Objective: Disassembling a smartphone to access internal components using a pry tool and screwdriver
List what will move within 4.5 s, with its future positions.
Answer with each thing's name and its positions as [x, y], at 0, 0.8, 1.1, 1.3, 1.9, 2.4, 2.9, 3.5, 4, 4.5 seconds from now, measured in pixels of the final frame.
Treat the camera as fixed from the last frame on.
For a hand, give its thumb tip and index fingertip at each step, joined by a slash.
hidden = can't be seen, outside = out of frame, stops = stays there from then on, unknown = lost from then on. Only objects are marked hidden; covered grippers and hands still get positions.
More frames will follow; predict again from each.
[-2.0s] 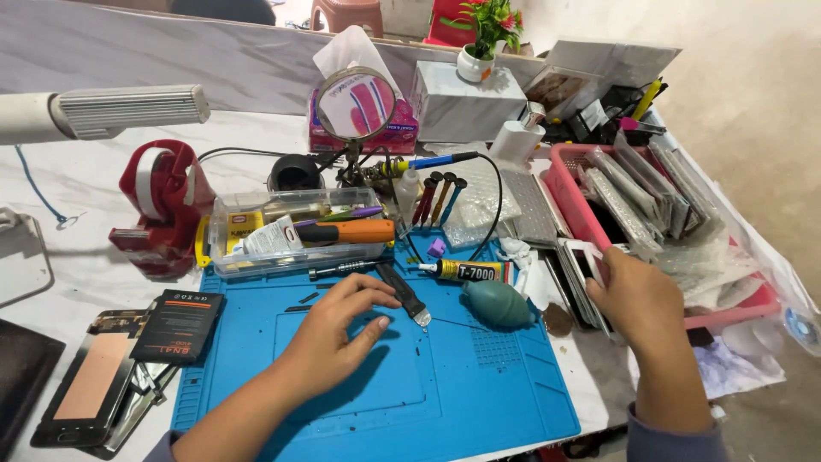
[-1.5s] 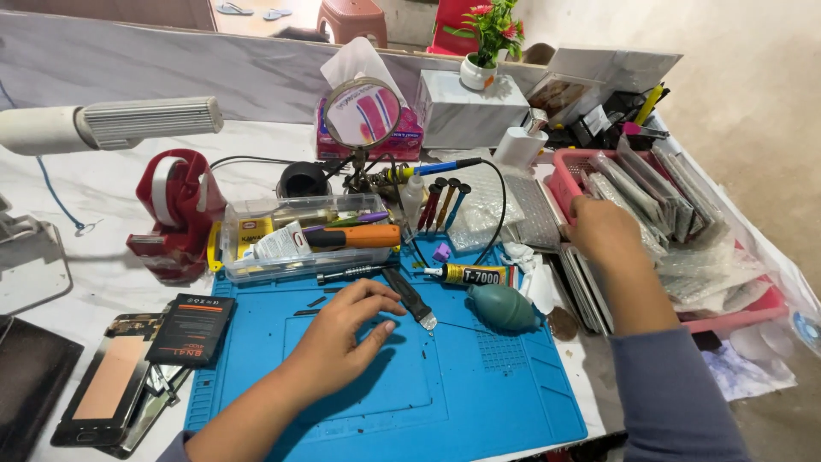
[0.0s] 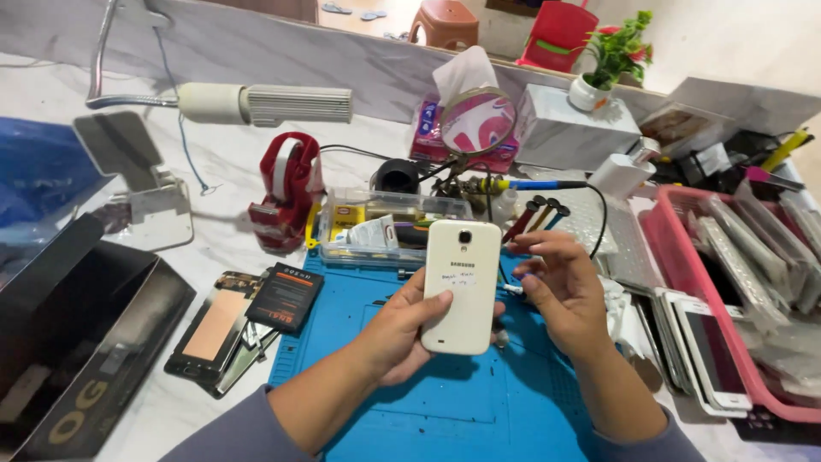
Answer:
white Samsung smartphone: [459, 286] [461, 290] [461, 290] [462, 291] [461, 291] [461, 292] [451, 284] [454, 258] [445, 285] [451, 304]
black-handled pry tool: [499, 336] [499, 336] [499, 336] [499, 336] [499, 336] [499, 336] [499, 336] hidden hidden [483, 300]
left hand: [450, 294]/[466, 257] [407, 266]/[464, 262] [408, 267]/[465, 262] [407, 265]/[465, 261] [413, 267]/[471, 262] [412, 269]/[472, 262] [402, 269]/[455, 253] [453, 292]/[441, 238] [468, 319]/[431, 237] [473, 333]/[443, 239]
right hand: [527, 277]/[533, 253] [498, 295]/[502, 273] [496, 297]/[497, 276] [496, 297]/[498, 276] [495, 296]/[498, 279] [497, 296]/[500, 280] [488, 299]/[483, 264] [455, 334]/[451, 303] [466, 321]/[459, 305] [491, 327]/[491, 292]

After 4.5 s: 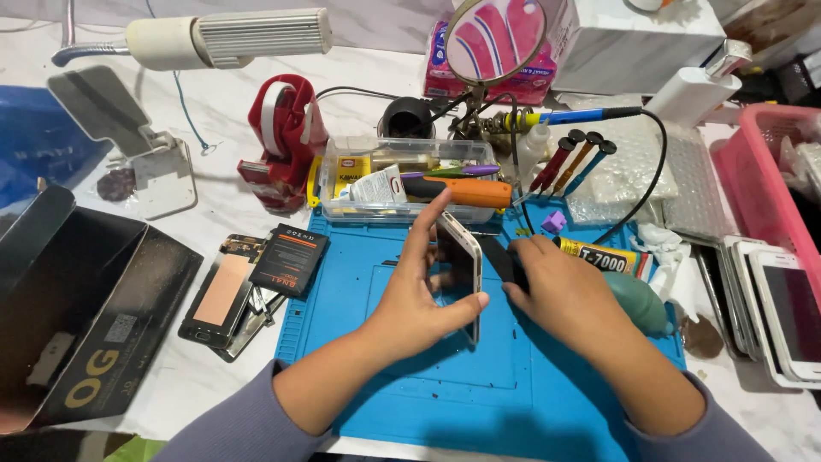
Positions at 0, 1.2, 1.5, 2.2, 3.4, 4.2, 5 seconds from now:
white Samsung smartphone: [459, 269] [468, 288] [468, 288] [470, 291] [445, 273] [434, 263] [430, 260]
black-handled pry tool: [502, 261] [575, 308] [574, 309] [559, 329] [529, 327] [535, 326] [562, 359]
left hand: [485, 302]/[449, 193] [494, 305]/[469, 251] [492, 303]/[468, 251] [495, 303]/[471, 256] [458, 255]/[428, 232] [422, 230]/[404, 216] [400, 217]/[400, 225]
right hand: [514, 288]/[515, 249] [527, 297]/[530, 277] [525, 299]/[532, 280] [512, 301]/[519, 289] [493, 316]/[494, 314] [487, 317]/[491, 314] [505, 334]/[515, 327]

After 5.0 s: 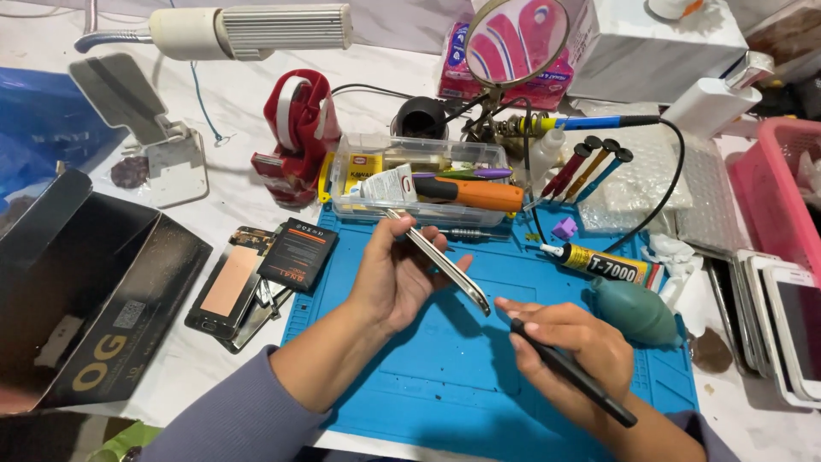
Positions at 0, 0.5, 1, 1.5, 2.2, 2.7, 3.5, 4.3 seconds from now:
white Samsung smartphone: [439, 263] [440, 266] [436, 293] [420, 278] [428, 290] [431, 293] [439, 302] [453, 301]
white phone back cover: hidden [449, 265] [488, 242] [547, 295] [514, 279] stops
orange and black phone battery: hidden hidden [443, 303] [423, 295] [429, 309] [430, 313] [461, 280] [504, 290]
black-handled pry tool: [571, 370] [551, 363] [598, 347] [649, 261] [508, 396] [501, 397] [540, 341] [571, 362]
left hand: [411, 218]/[410, 227] [416, 224]/[413, 226] [414, 238]/[449, 199] [374, 204]/[439, 183] [388, 211]/[464, 197] [402, 215]/[475, 206] [424, 221]/[475, 227] [447, 274]/[462, 208]
right hand: [513, 341]/[524, 335] [498, 338]/[505, 326] [549, 308]/[573, 309] [609, 241]/[612, 238] [486, 394]/[471, 371] [483, 385]/[465, 367] [516, 331]/[514, 317] [543, 314]/[529, 301]

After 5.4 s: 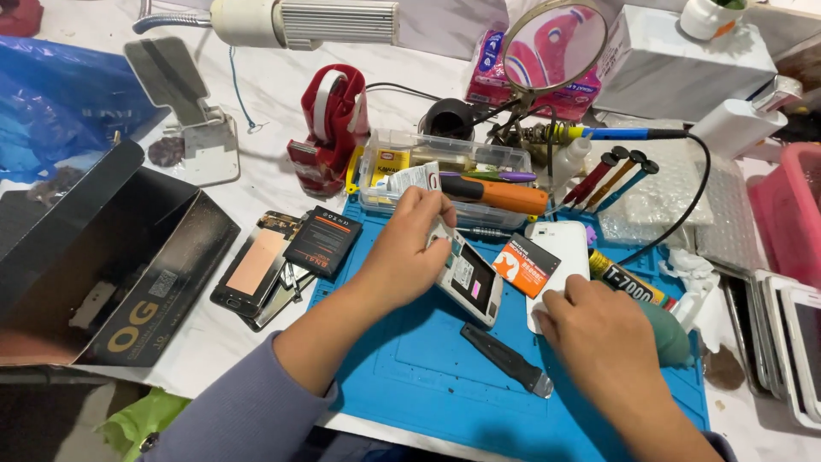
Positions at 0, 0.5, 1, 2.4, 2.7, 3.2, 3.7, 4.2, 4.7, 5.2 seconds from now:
white Samsung smartphone: [464, 275] [482, 310] [483, 319] stops
white phone back cover: [558, 263] [567, 256] [576, 257] stops
orange and black phone battery: [526, 264] [526, 264] [517, 264] [540, 268] [539, 266] [560, 261] stops
left hand: [439, 240]/[450, 230] [470, 300]/[465, 278] [480, 288]/[477, 276] [479, 275]/[482, 263] [476, 274]/[480, 264] [504, 298]/[536, 258] [496, 281]/[575, 305] [415, 219]/[497, 220] [456, 249]/[462, 232] [437, 250]/[440, 239]
right hand: [540, 310]/[561, 315] [587, 311]/[582, 278] [516, 310]/[516, 275] [515, 320]/[514, 285] [515, 319]/[512, 285] [499, 373]/[496, 389] [478, 390]/[463, 343] [613, 251]/[648, 210] [525, 300]/[520, 284] [537, 298]/[534, 283]

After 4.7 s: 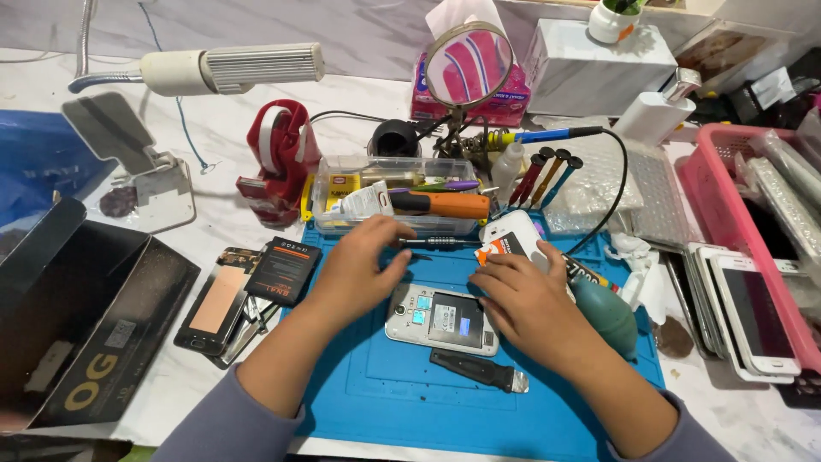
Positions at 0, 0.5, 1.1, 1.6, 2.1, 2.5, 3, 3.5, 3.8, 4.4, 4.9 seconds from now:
white Samsung smartphone: [443, 320] [443, 320] [443, 320] [443, 320] [443, 320] [444, 335] [441, 336] stops
dark metal precision screwdriver: [436, 241] [430, 249] [430, 284] [468, 311] [520, 272] [501, 275] [485, 290] [481, 289] [481, 291] stops
left hand: [408, 260]/[411, 242] [395, 262]/[396, 252] [407, 292]/[412, 275] [462, 310]/[447, 306] [425, 297]/[427, 279] [431, 315]/[435, 310] [440, 358]/[442, 309] stops
right hand: [480, 299]/[474, 284] [491, 295]/[487, 281] [464, 301]/[452, 288] [463, 316]/[472, 291] [495, 276]/[496, 260] [486, 298]/[537, 239] [474, 306]/[493, 263] [478, 307]/[493, 265] [478, 306]/[491, 266] [471, 315]/[482, 284] [464, 306]/[494, 272]

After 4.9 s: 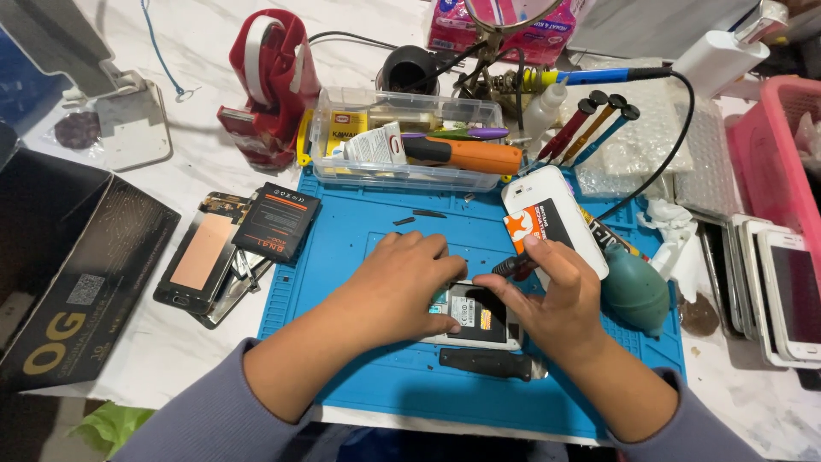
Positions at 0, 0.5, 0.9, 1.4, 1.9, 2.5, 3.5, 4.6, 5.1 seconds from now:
dark metal precision screwdriver: [511, 267] [499, 270] [491, 274] [498, 268] [502, 260] [497, 269] [505, 267] [506, 264] [511, 257]
left hand: [450, 326]/[459, 270] [450, 328]/[459, 269] [451, 329]/[458, 270] [451, 328]/[458, 270] [452, 328]/[458, 268] [451, 328]/[459, 268] [453, 328]/[459, 270] [449, 263]/[460, 259] [458, 276]/[463, 262]
right hand: [485, 275]/[530, 240] [486, 281]/[507, 251] [479, 291]/[491, 261] [494, 278]/[499, 245] [500, 274]/[507, 236] [489, 282]/[499, 242] [494, 279]/[507, 240] [499, 276]/[519, 235] [507, 271]/[526, 223]

